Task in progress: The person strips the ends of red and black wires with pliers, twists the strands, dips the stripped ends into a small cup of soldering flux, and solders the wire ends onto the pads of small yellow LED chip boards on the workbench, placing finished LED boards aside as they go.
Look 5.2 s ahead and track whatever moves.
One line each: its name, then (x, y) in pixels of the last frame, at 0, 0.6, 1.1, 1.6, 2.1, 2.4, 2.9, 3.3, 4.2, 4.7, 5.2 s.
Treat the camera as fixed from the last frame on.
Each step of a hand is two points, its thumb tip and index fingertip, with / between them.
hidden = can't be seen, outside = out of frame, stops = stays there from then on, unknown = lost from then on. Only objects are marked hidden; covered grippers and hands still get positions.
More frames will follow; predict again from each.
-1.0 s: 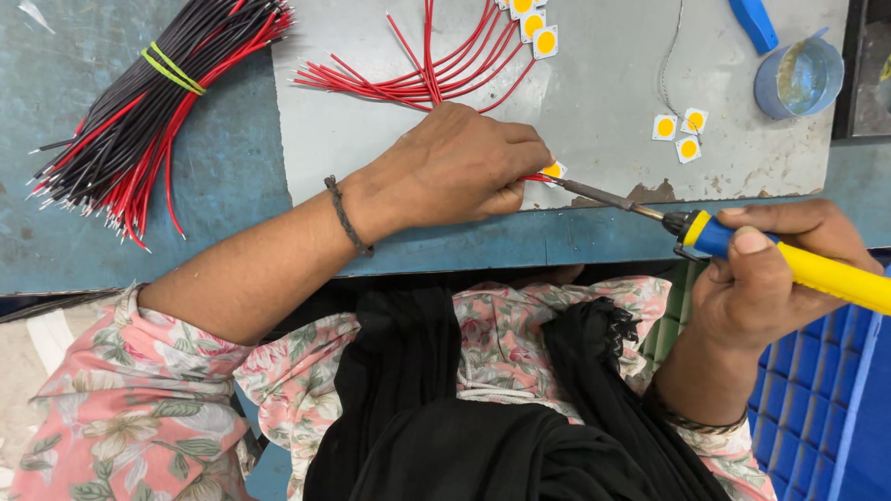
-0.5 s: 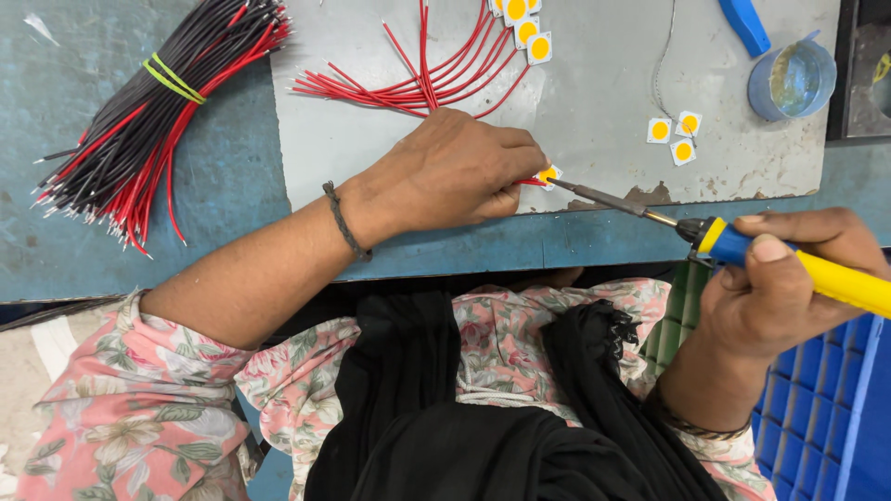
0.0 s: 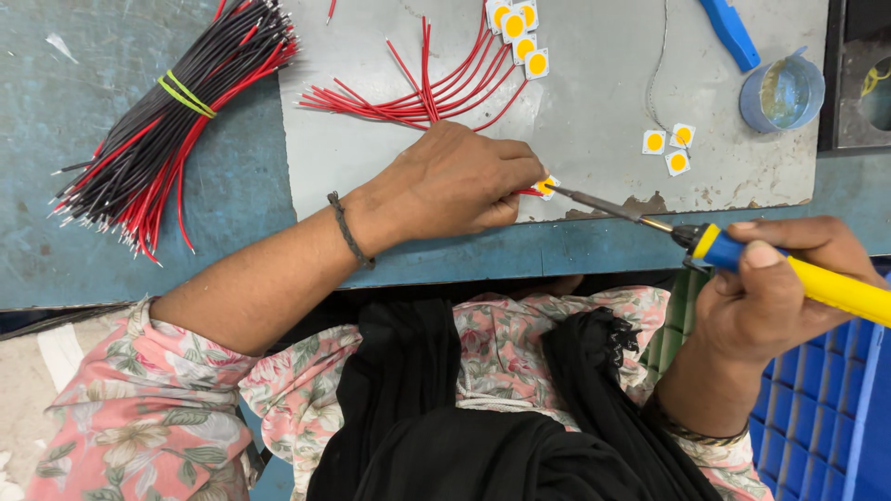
yellow and blue soldering iron: (724, 249) (718, 137) (652, 137) (621, 151) (617, 156) (697, 197) (783, 258) (846, 260) (817, 219) (789, 216) (784, 231)
yellow LED chip board: (546, 186) (552, 95) stops
yellow LED chip board: (654, 142) (619, 155) (563, 182) (546, 188) (539, 194) stops
small bunch of red wires: (432, 111) (419, 94) (424, 109) (432, 117) stops
left hand: (510, 198)/(526, 176) (521, 152)/(528, 132) (511, 189)/(507, 174) (512, 203)/(512, 188) (509, 208)/(524, 187) (510, 208)/(527, 187) (507, 209)/(519, 190) (503, 209)/(515, 190) (501, 212)/(517, 190) (500, 208)/(517, 190) (500, 217)/(516, 193)
right hand: (779, 246)/(782, 245) (656, 184)/(689, 150) (569, 194)/(619, 154) (549, 201)/(592, 169) (553, 201)/(592, 171) (688, 237)/(718, 187) (842, 256)/(793, 258) outside/(850, 248) outside/(877, 207) (866, 242)/(839, 195) (832, 271)/(794, 207)

